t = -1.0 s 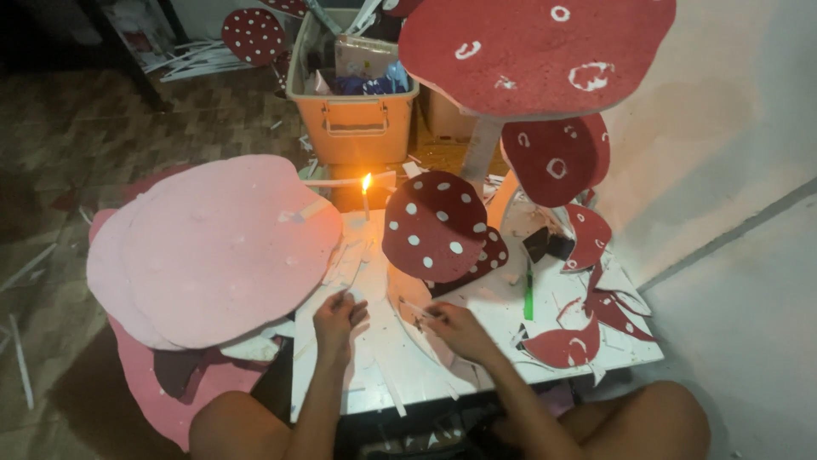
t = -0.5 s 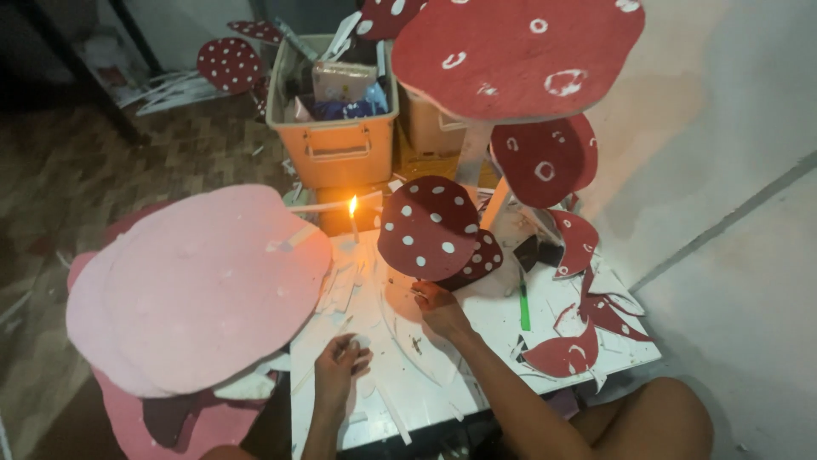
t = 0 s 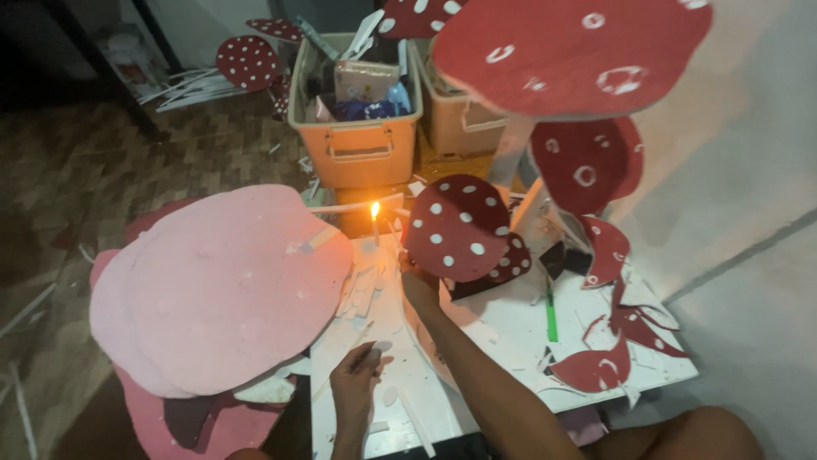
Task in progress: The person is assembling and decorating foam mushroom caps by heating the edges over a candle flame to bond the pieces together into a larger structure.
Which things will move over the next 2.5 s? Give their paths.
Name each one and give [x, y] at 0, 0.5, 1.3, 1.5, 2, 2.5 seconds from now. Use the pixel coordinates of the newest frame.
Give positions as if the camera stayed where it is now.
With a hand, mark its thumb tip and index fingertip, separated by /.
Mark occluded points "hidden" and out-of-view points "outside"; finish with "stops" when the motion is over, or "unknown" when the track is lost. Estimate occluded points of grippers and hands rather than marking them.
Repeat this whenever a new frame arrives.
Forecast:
thin translucent glue stick: [394, 236] [385, 227] [385, 227] [385, 227] [395, 277] [444, 349]
small white foam dot: [382, 346] [379, 340] [378, 334] [376, 334] [367, 337] [413, 361]
left hand: [376, 354]/[377, 344] [373, 348]/[374, 342] [371, 344]/[372, 337] [369, 345]/[369, 338] [365, 350]/[360, 343] [396, 363]/[404, 363]
right hand: [405, 256]/[408, 252] [394, 244]/[395, 238] [393, 244]/[396, 242] [393, 243]/[395, 244] [410, 293]/[404, 293] [460, 347]/[462, 352]

